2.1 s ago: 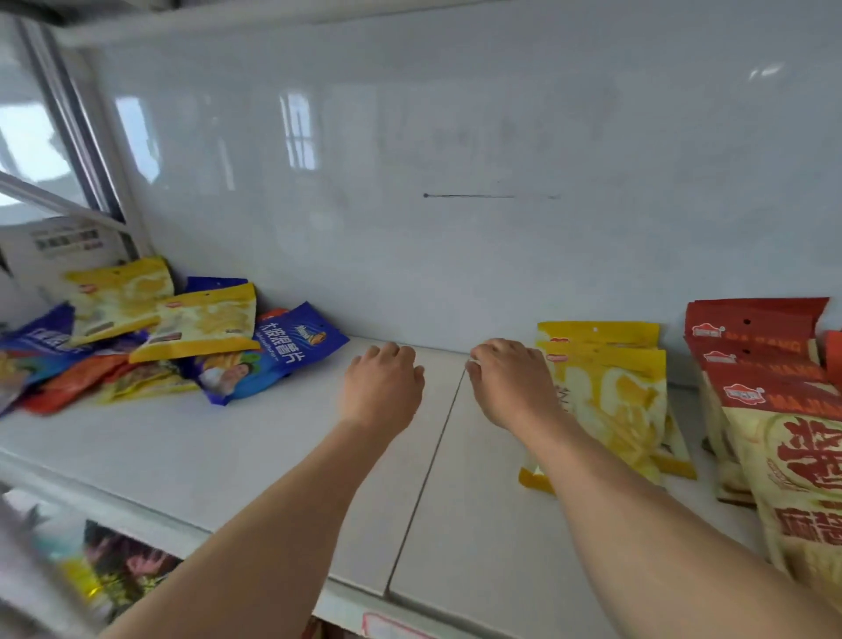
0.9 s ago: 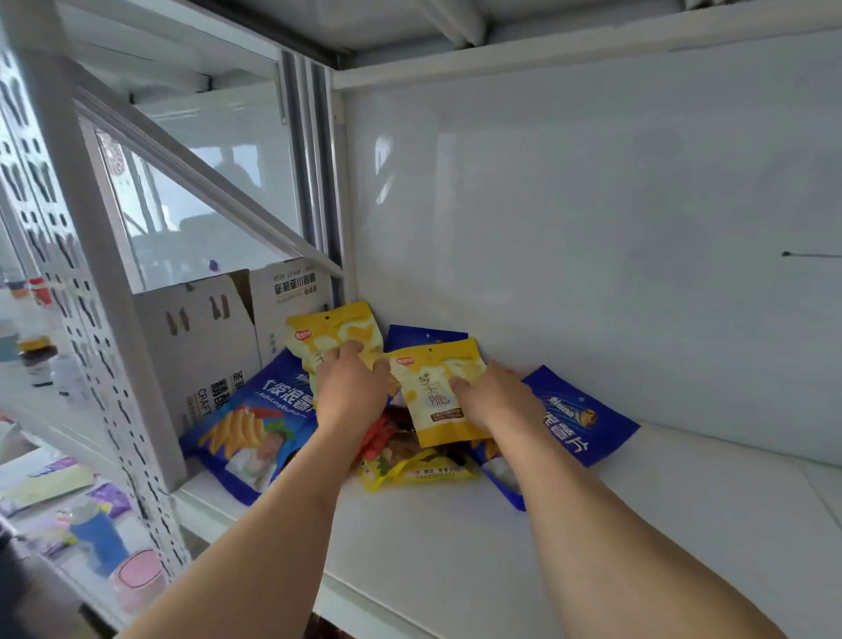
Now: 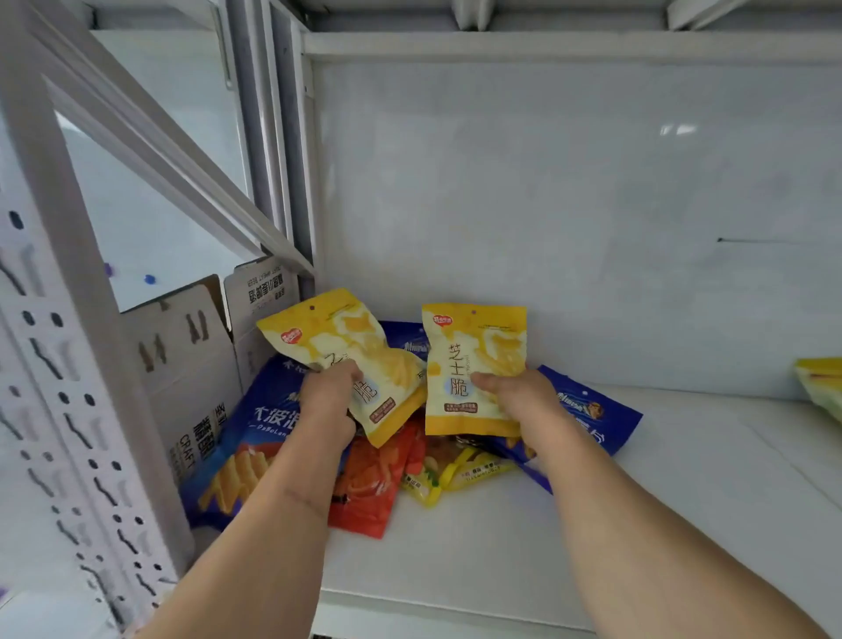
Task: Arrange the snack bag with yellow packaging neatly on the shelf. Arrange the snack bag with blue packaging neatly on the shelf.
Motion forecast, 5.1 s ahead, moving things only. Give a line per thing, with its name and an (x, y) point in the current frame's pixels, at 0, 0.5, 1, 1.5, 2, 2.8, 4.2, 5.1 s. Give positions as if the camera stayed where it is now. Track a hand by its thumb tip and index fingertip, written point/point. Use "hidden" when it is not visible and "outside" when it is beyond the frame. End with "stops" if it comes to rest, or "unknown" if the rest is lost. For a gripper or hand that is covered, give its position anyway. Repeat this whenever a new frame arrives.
yellow snack bag: (349, 365) (412, 394) (552, 451) outside outside outside outside outside
yellow snack bag: (475, 369) (551, 356) (714, 388) outside outside outside outside outside
left hand: (362, 374)/(354, 373) (400, 370)/(393, 372) (518, 408)/(508, 406) (794, 507)/(765, 508) outside outside outside (840, 496)/(790, 483)
right hand: (467, 373)/(491, 375) (545, 348)/(557, 363) (708, 392)/(716, 401) outside outside outside outside outside

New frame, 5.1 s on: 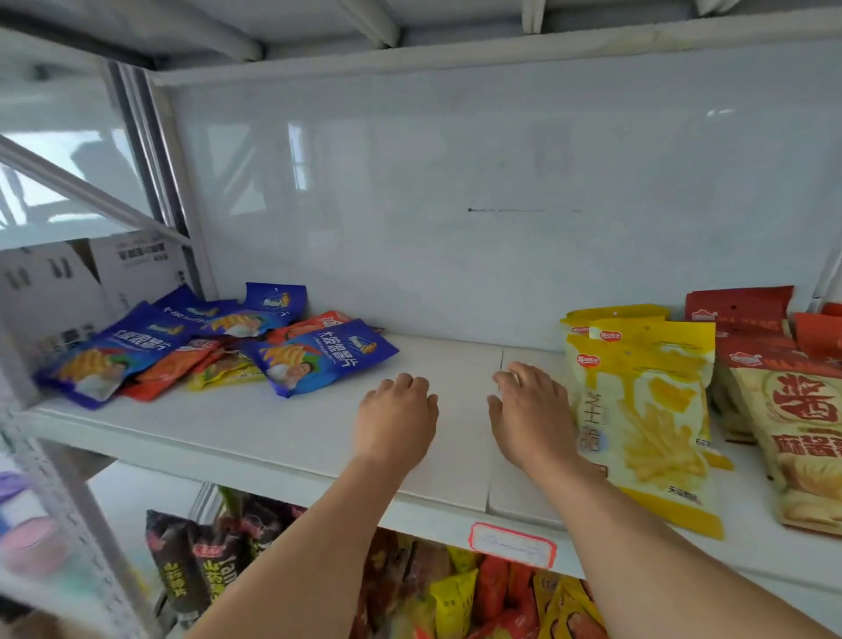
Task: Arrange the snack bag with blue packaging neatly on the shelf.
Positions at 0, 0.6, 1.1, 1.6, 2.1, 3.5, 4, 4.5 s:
blue chip bag: (320, 356) (320, 356) (300, 344) (290, 346) (306, 348) (466, 349) (504, 341) (518, 304)
blue chip bag: (257, 312) (257, 312) (259, 306) (280, 319) (280, 324) (382, 355) (437, 365) (478, 366)
left hand: (430, 387)/(421, 384) (286, 353)/(288, 356) (259, 308)/(254, 310) (248, 316)/(229, 310) (265, 323)/(228, 301) (374, 355)/(375, 354) (436, 357)/(432, 358) (478, 355)/(466, 353)
right hand: (494, 400)/(498, 383) (336, 356)/(371, 375) (296, 330)/(345, 327) (292, 335)/(319, 341) (310, 337)/(342, 347) (476, 337)/(481, 350) (510, 328)/(511, 347) (524, 303)/(526, 338)

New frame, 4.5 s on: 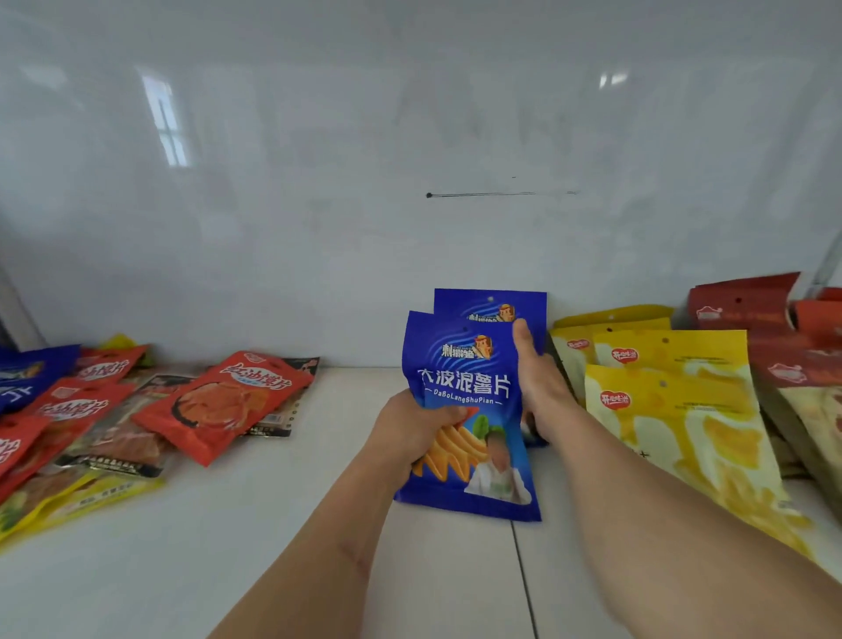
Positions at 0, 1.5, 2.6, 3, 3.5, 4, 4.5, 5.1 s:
blue chip bag: (507, 320) (476, 314) stops
blue chip bag: (467, 415) (482, 382) stops
blue chip bag: outside outside outside outside outside outside outside (4, 376)
blue chip bag: (29, 373) (29, 373) (15, 375) (42, 367) (46, 344) (128, 306) (140, 307) (195, 278)
left hand: (468, 402)/(447, 397) (312, 407)/(301, 403) outside outside outside outside outside outside
right hand: (516, 320)/(513, 359) (367, 378)/(377, 371) (8, 375)/(24, 380) outside/(30, 375) (11, 353)/(10, 370) (106, 324)/(93, 342) (114, 314)/(115, 334) (183, 267)/(179, 284)

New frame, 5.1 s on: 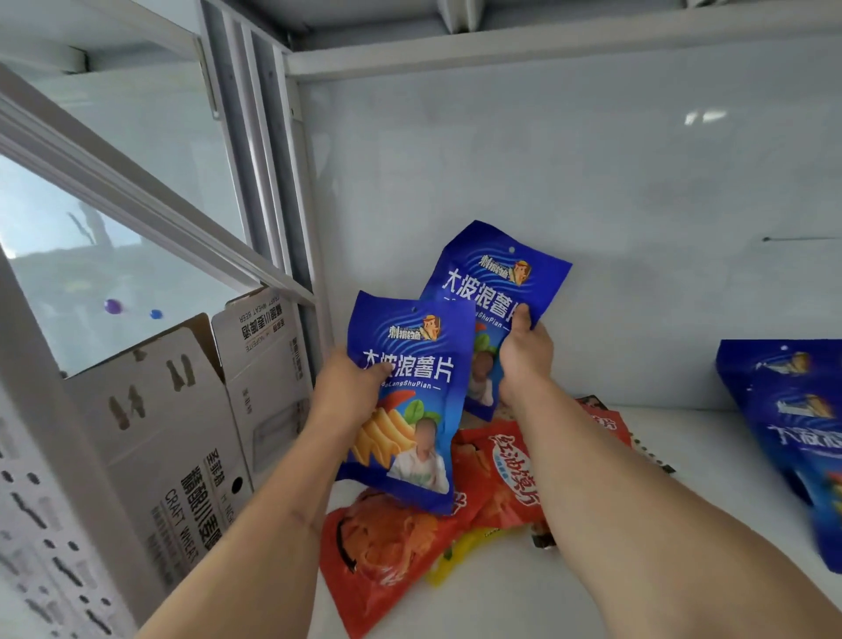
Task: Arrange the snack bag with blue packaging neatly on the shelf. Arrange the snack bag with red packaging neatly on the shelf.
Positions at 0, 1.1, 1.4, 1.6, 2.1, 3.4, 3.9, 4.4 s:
blue chip bag: (405, 399) (822, 558) outside outside outside outside outside outside
blue chip bag: (489, 314) outside outside outside outside stops
red snack bag: (608, 426) (608, 426) (608, 426) (608, 426) (608, 426) (608, 426) (608, 426) (578, 446)
red snack bag: (507, 474) (507, 474) (507, 474) (507, 474) (507, 474) (507, 474) (507, 474) (481, 463)
left hand: (389, 357)/(368, 352) (788, 493)/(770, 487) outside/(795, 506) outside/(799, 505) outside/(818, 493) outside/(757, 463) (693, 469)/(660, 455) (562, 440)/(515, 416)
right hand: (521, 305)/(505, 320) outside outside outside outside outside (733, 418)/(728, 387) (593, 424)/(606, 427)

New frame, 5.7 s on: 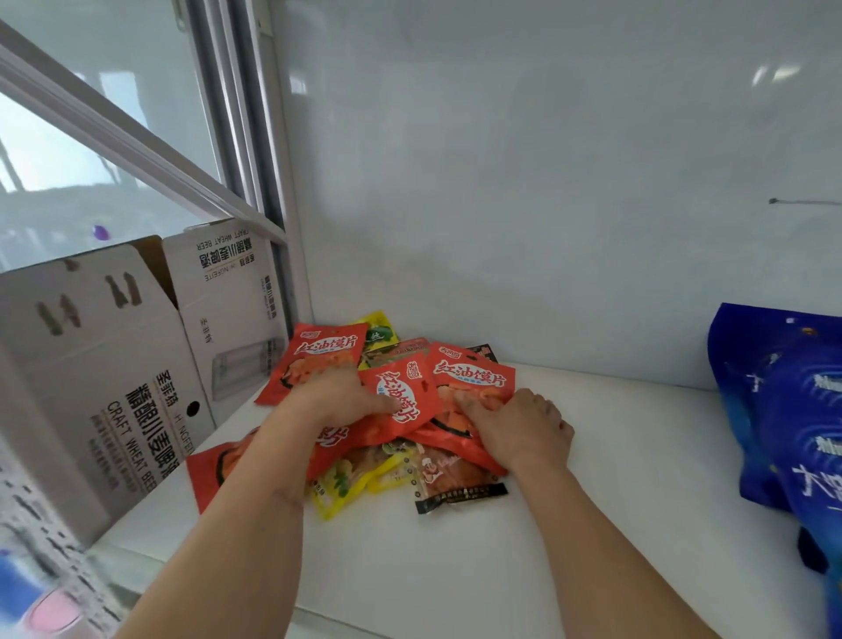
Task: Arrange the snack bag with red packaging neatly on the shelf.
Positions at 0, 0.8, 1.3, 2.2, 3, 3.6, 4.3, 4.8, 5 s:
red snack bag: (467, 402) (486, 382) (527, 368) (647, 405) (613, 356) stops
red snack bag: (375, 408) (386, 381) (411, 355) (572, 432) (619, 430) (617, 429) (636, 426) stops
red snack bag: (226, 468) (226, 468) (226, 468) (226, 468) (226, 468) (226, 468) (226, 468) (286, 500) (281, 478)
left hand: (404, 403)/(354, 368) (382, 350)/(367, 350) (398, 331)/(399, 333) (547, 404)/(560, 402) (593, 413)/(587, 397) (588, 399)/(570, 374) (390, 366)/(383, 358) (318, 477)/(313, 422) (311, 450)/(303, 415)
right hand: (456, 389)/(515, 396) (484, 379)/(529, 368) (533, 359)/(556, 350) (639, 390)/(644, 389) (639, 380)/(645, 391) (642, 376)/(681, 378) (434, 347)/(448, 331) (334, 340)/(353, 335) (323, 347)/(342, 354)

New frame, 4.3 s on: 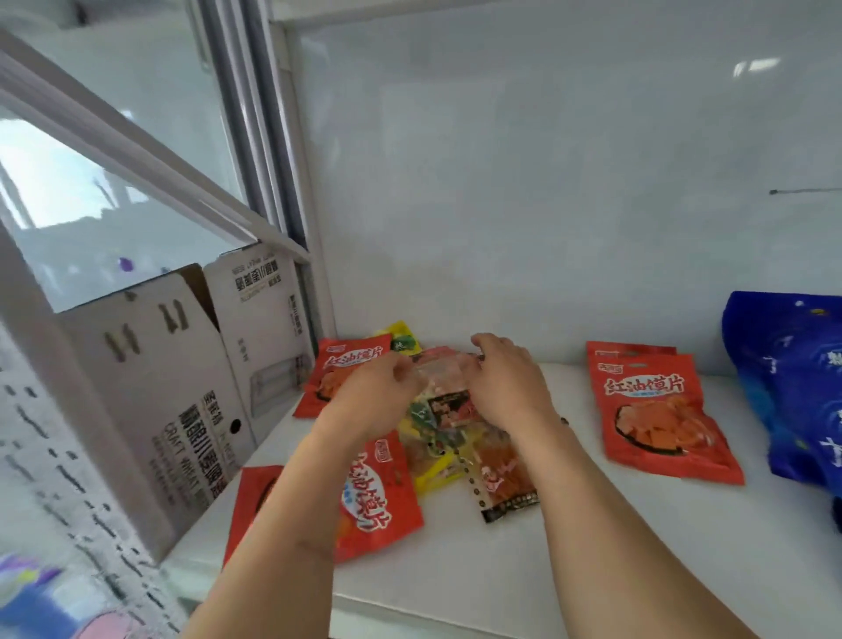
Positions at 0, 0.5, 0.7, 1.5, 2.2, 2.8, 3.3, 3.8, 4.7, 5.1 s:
red snack bag: (345, 501) (318, 506) (309, 483) (295, 469) (285, 476) (282, 478) (277, 460) (286, 459) (578, 523) (648, 519)
red snack bag: (339, 374) (344, 375) (346, 375) (346, 373) (347, 378) (341, 384) (354, 358) (383, 322) (654, 405) (664, 428)
left hand: (424, 370)/(414, 364) (364, 482)/(348, 431) (355, 457)/(339, 425) (337, 440)/(317, 410) (320, 436)/(309, 409) (309, 439)/(280, 421) (312, 423)/(301, 419) (312, 426)/(322, 407) (546, 458)/(545, 442) (590, 460)/(580, 441)
right hand: (463, 351)/(473, 335) (364, 351)/(380, 345) (352, 359)/(368, 364) (324, 377)/(377, 377) (383, 381)/(391, 388) (313, 386)/(383, 379) (363, 374)/(372, 375) (380, 334)/(382, 334) (682, 387)/(687, 398) (712, 415)/(722, 420)

